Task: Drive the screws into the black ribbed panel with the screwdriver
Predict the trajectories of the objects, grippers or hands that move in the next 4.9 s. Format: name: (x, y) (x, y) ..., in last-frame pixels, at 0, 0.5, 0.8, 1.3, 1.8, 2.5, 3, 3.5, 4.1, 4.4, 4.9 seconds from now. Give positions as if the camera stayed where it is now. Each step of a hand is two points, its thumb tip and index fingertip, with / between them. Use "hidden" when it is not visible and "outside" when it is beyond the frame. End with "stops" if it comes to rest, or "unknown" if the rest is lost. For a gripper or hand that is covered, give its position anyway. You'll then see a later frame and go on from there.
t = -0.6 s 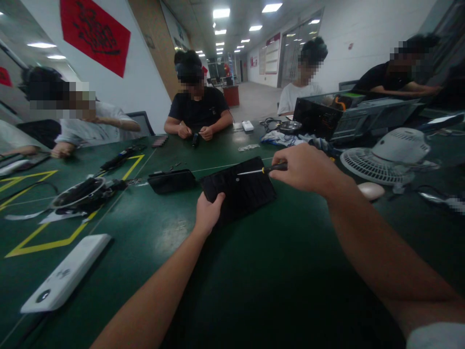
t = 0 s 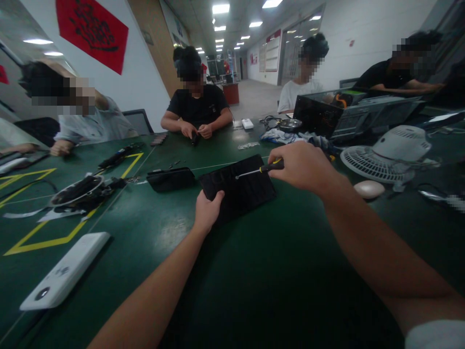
right hand: (272, 171)/(269, 165) (273, 171)/(268, 166) (271, 171)/(267, 166) (271, 172)/(265, 166) (273, 170)/(266, 165) (274, 169)/(267, 164) (270, 169)/(262, 166) stops

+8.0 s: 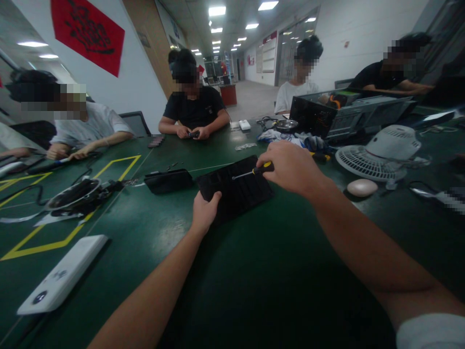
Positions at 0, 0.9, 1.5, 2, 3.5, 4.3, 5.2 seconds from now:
black and yellow screwdriver: (256, 171) (255, 173) (268, 166) (263, 165) (255, 174) (255, 169) (254, 173)
right hand: (266, 171)/(257, 169) (258, 170)/(262, 171) (274, 165)/(273, 162) (268, 165)/(266, 161) (260, 173)/(256, 169) (265, 168)/(257, 169) (263, 170)/(255, 173)

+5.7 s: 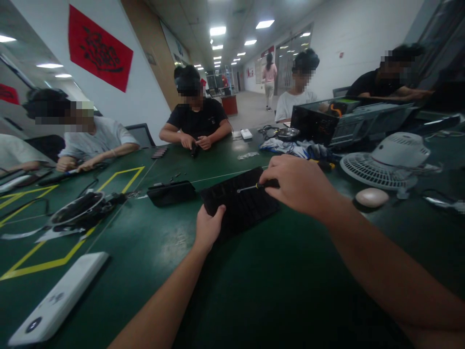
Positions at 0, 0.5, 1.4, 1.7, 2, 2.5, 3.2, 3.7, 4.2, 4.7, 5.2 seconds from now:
right hand: (267, 186)/(262, 186) (270, 182)/(267, 181) (267, 183)/(267, 183) (266, 184)/(266, 184) (265, 182)/(264, 186) (276, 183)/(270, 178) (270, 186)/(266, 183) (270, 184)/(264, 180) (275, 182)/(270, 179) (270, 186)/(264, 180) (269, 186)/(265, 181)

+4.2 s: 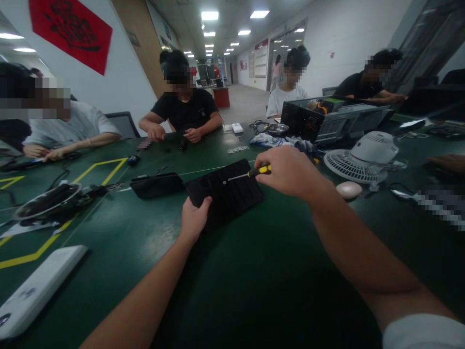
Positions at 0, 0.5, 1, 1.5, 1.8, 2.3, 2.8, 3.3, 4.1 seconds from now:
right hand: (260, 175)/(256, 172) (256, 178)/(250, 174) (255, 178)/(251, 174) (257, 172)/(262, 171) (257, 175)/(251, 169) (254, 177)/(247, 170) (253, 177)/(262, 181) (258, 177)/(260, 172) (250, 176)/(253, 173)

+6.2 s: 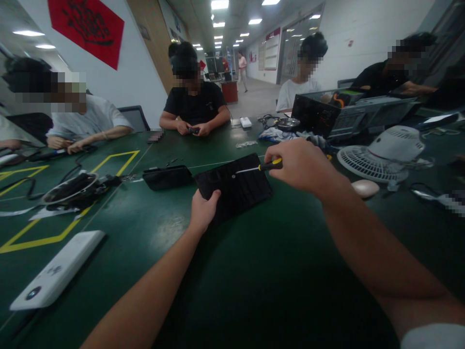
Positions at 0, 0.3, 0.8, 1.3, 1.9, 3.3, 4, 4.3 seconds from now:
black and yellow screwdriver: (262, 167) (258, 170) (258, 172) (279, 163) (299, 173) (290, 178) (296, 175) (295, 154)
right hand: (273, 170)/(265, 164) (269, 171)/(261, 166) (267, 173)/(260, 168) (279, 166)/(281, 170) (293, 181)/(294, 176) (286, 186)/(287, 180) (293, 184)/(297, 178) (288, 161)/(289, 156)

